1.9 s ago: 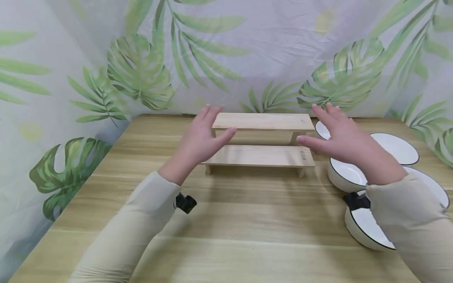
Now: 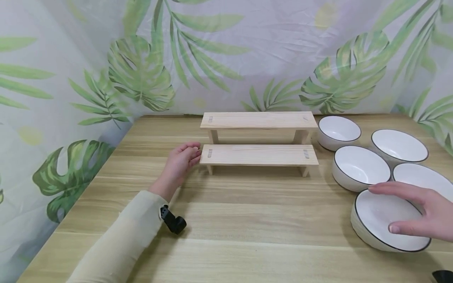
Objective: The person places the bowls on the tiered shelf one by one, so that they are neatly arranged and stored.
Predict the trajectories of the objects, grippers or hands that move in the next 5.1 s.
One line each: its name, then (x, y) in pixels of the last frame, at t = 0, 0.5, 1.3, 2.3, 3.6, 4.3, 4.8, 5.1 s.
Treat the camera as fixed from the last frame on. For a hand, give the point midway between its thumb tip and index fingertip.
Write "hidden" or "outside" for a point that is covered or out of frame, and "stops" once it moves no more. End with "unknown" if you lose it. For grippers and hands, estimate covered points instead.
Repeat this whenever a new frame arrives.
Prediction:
white bowl with black rim: (389, 221) (389, 221) (385, 219) (380, 207) (327, 146) (280, 120) (246, 109) (230, 104)
right hand: (368, 207) (364, 218) (359, 220) (357, 206) (307, 145) (260, 114) (225, 103) (210, 97)

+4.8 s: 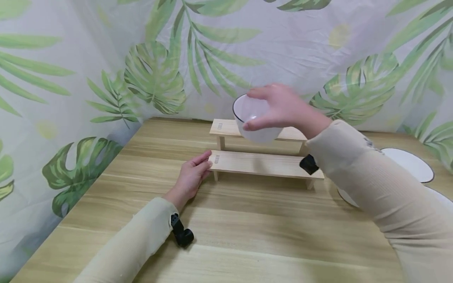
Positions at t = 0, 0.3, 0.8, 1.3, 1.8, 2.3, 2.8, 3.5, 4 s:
white bowl with black rim: (258, 118) (242, 113) (228, 107) (230, 114) (225, 116) stops
right hand: (238, 111) (223, 104) (209, 100) (210, 111) (205, 112) (210, 97) (225, 86) (273, 89) (328, 101)

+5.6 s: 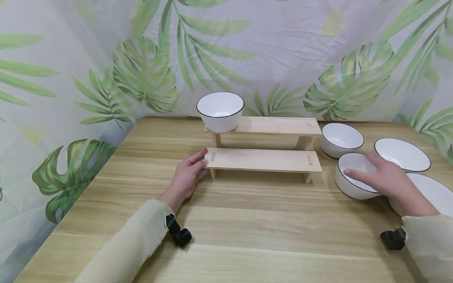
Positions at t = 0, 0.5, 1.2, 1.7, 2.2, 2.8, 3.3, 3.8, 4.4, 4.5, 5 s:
white bowl with black rim: (362, 176) (361, 175) (363, 172) (367, 160) (360, 141) (331, 125) (304, 120) (280, 114) (269, 114) stops
right hand: (345, 160) (339, 165) (341, 161) (348, 147) (342, 126) (310, 112) (282, 111) (258, 110) (248, 110) (247, 110) (246, 101)

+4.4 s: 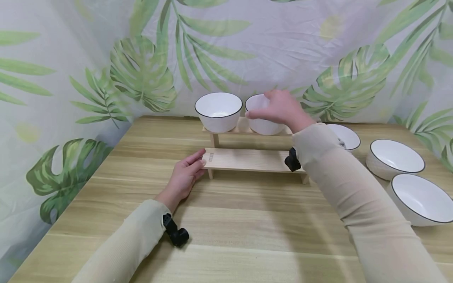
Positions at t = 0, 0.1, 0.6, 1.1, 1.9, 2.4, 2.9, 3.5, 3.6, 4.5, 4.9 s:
right hand: (246, 110) (245, 111) (245, 102) (260, 87) (303, 79) (328, 91) (333, 113) (328, 132) (327, 134) (326, 136) (331, 130)

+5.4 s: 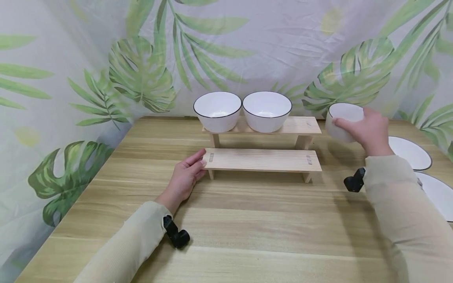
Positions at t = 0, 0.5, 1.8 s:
white bowl with black rim: (347, 123) (345, 112) (316, 115)
right hand: (335, 120) (335, 111) (305, 105)

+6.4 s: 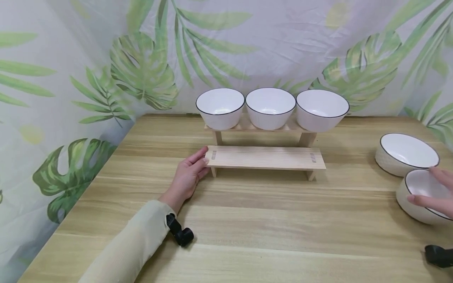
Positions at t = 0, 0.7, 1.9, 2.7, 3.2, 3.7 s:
white bowl with black rim: (426, 193) (423, 185) (371, 161) (325, 158) (297, 156) hidden

